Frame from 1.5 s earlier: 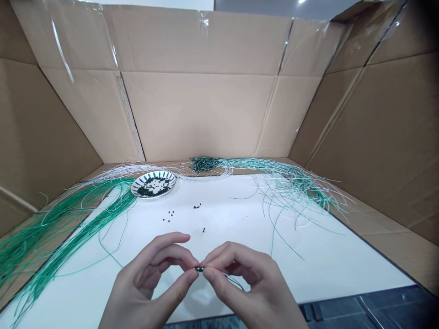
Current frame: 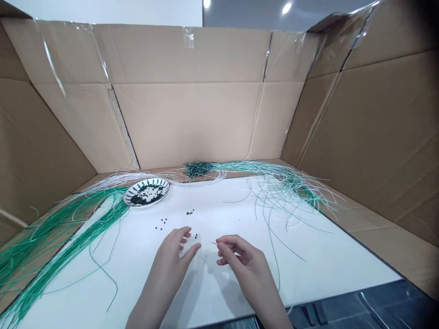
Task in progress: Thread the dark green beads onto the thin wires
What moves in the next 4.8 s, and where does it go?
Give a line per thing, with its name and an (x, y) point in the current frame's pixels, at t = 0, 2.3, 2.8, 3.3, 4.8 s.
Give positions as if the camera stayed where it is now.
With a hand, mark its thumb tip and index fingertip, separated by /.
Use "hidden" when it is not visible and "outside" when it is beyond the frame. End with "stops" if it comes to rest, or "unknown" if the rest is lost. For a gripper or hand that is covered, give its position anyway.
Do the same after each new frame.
pair of thin white and green wires: (225, 247) (193, 297) (193, 298) (177, 296) (111, 328)
small cluster of dark green beads: hidden (215, 310) (215, 314) (191, 308) outside
pair of dark green beads: (196, 236) hidden hidden hidden (107, 314)
right hand: (216, 241)/(215, 247) (185, 295)/(190, 303) (186, 292)/(192, 302) (164, 295)/(172, 302) (92, 324)/outside

